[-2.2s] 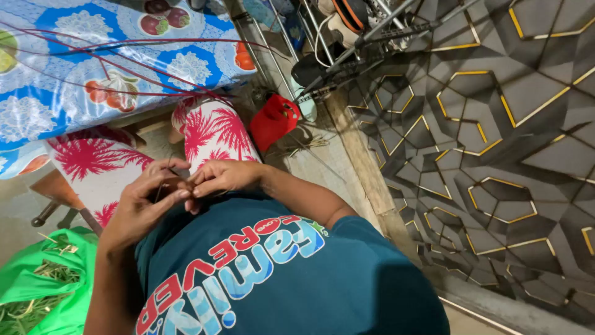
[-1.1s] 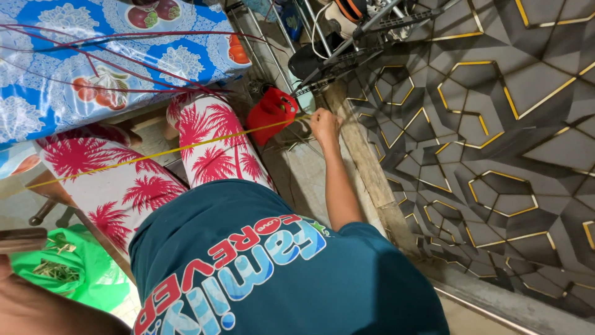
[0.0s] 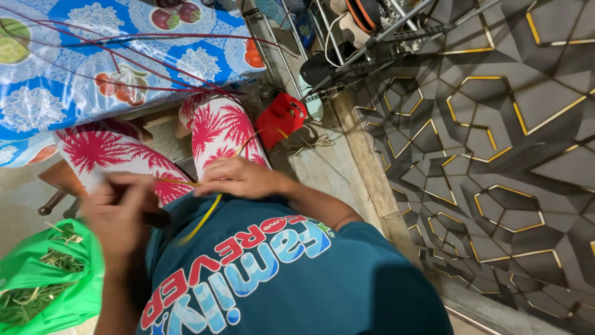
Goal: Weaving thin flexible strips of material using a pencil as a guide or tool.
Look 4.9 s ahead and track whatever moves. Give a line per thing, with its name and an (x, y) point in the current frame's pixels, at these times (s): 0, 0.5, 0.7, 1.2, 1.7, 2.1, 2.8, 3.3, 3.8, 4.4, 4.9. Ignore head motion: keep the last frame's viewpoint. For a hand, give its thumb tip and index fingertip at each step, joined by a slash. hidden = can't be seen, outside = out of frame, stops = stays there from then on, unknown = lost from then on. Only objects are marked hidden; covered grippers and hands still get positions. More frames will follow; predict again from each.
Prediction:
thin yellow strip: (200, 186) (134, 145) (160, 143) (170, 156) (220, 93) (198, 108) (144, 159) (149, 158) (135, 116) (153, 161) (183, 152)
small knife with wooden handle: (130, 205) (87, 206) (71, 206) (104, 199) (116, 185) (167, 169) (200, 156) (112, 164) (10, 211) (208, 164) (150, 144)
right hand: (206, 188)/(197, 191) (313, 108)/(318, 98) (285, 107)/(293, 82) (204, 156)/(204, 161) (252, 119)/(245, 120) (253, 145)/(251, 139) (217, 158)/(212, 154) (221, 156)/(220, 154) (250, 142)/(250, 142) (226, 165)/(224, 164) (240, 158)/(240, 157)

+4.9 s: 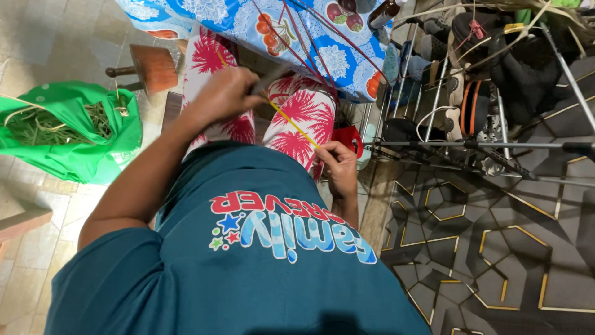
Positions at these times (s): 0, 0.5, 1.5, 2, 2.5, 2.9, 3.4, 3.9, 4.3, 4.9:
thin yellow strip: (279, 111) (270, 92) (274, 95) (274, 72) (269, 91) (264, 110) (323, 123) (311, 128) (302, 131) (286, 136)
small knife with wooden handle: (260, 86) (190, 28) (263, 86) (280, 119) (292, 141) (295, 140) (235, 73) (293, 136) (265, 100) (283, 120)
left hand: (256, 105)/(253, 99) (193, 43)/(187, 40) (276, 92)/(252, 117) (191, 8)/(189, 55) (292, 150)/(296, 143) (293, 152)/(295, 146) (247, 91)/(242, 85) (291, 148)/(290, 140) (268, 121)/(266, 112) (288, 127)/(275, 137)
right hand: (317, 148)/(317, 148) (336, 149)/(334, 152) (321, 146)/(321, 144) (338, 148)/(337, 149) (302, 148)/(303, 144) (307, 158)/(308, 156) (392, 166)/(392, 164) (306, 149)/(305, 143) (310, 152)/(309, 154) (291, 145)/(290, 146)

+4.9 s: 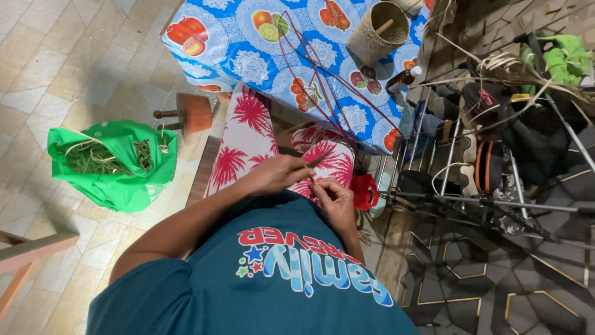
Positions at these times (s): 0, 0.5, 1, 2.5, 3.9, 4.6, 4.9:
thin yellow strip: (311, 180) (316, 178) (312, 183) (311, 161) hidden (330, 148) (338, 162)
small knife with wooden handle: (311, 165) (295, 162) (311, 169) (212, 81) (317, 158) (232, 102) (286, 156)
left hand: (315, 172)/(302, 179) (307, 167)/(289, 173) (316, 180)/(302, 183) (228, 103)/(227, 99) (326, 171)/(323, 172) (253, 91)/(245, 95) (300, 169)/(291, 171)
right hand: (315, 187)/(313, 189) (324, 191)/(327, 172) (313, 180)/(312, 175) (375, 213)/(374, 211) (332, 175)/(330, 172) (413, 212)/(414, 208) (387, 201)/(395, 191)

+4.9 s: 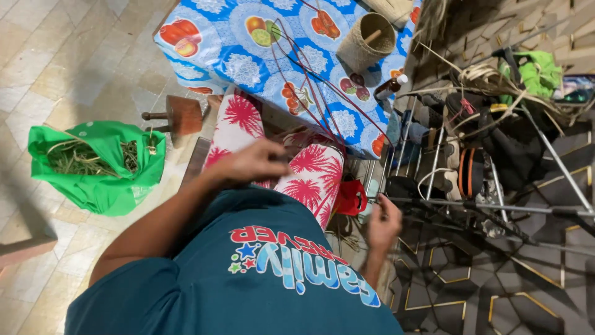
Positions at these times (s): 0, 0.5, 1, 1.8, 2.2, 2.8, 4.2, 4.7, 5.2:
thin yellow strip: (327, 166) (341, 191) (307, 186) (338, 170) (329, 160) (316, 146) (303, 178) (300, 153) (301, 157)
small knife with wooden handle: (277, 158) (300, 185) (272, 162) (277, 153) (294, 163) (184, 118) (274, 161) (187, 93) (292, 165)
left hand: (290, 171)/(282, 172) (301, 202)/(300, 195) (284, 178)/(281, 172) (290, 169)/(278, 168) (311, 167)/(299, 169) (187, 124)/(182, 112) (283, 177)/(285, 172) (210, 102)/(203, 100) (296, 182)/(298, 175)
right hand: (375, 205)/(382, 195) (305, 199)/(304, 200) (316, 192)/(314, 192) (340, 190)/(344, 179) (322, 174)/(326, 166) (392, 190)/(389, 186) (319, 182)/(314, 184) (383, 203)/(379, 202) (298, 190)/(303, 175)

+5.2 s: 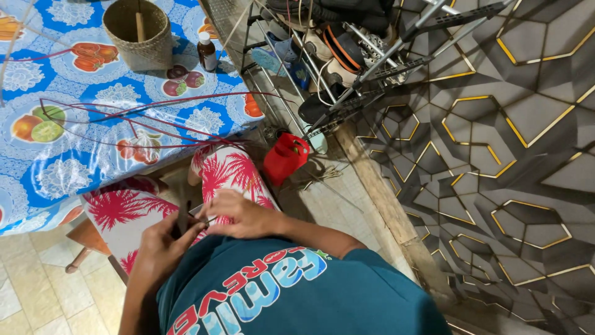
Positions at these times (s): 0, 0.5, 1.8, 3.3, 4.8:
thin yellow strip: (189, 202) (187, 212) (187, 209) (169, 184) (225, 202)
small knife with wooden handle: (182, 221) (67, 256) (168, 228) (5, 333) (193, 223)
left hand: (200, 230)/(198, 220) (95, 229)/(93, 228) (192, 222)/(189, 215) (23, 274)/(17, 279) (222, 228)/(218, 221)
right hand: (211, 230)/(202, 216) (237, 193)/(232, 196) (214, 208)/(212, 207) (301, 151)/(299, 153) (218, 221)/(220, 213)

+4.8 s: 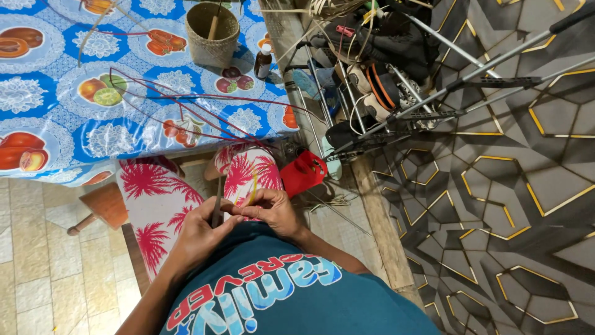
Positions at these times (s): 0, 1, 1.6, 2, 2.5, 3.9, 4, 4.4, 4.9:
thin yellow strip: (251, 197) (270, 170) (247, 205) (234, 206) (213, 197) (250, 206) (250, 206) (253, 203) (244, 183)
small knife with wooden handle: (217, 209) hidden (234, 205) (234, 199) (172, 197) (231, 205) (226, 203) (210, 202) (146, 193)
left hand: (242, 221)/(239, 213) (181, 211)/(177, 207) (246, 221)/(237, 212) (242, 209)/(234, 231) (182, 197)/(182, 234) (243, 216)/(239, 214) (243, 214)/(238, 214) (223, 215)/(216, 208) (166, 200)/(162, 203)
right hand: (241, 213)/(243, 206) (283, 174)/(288, 171) (253, 202)/(254, 199) (249, 205)/(250, 205) (268, 184)/(268, 183) (243, 211)/(247, 211) (244, 208)/(248, 209) (253, 204)/(258, 203) (295, 179)/(298, 179)

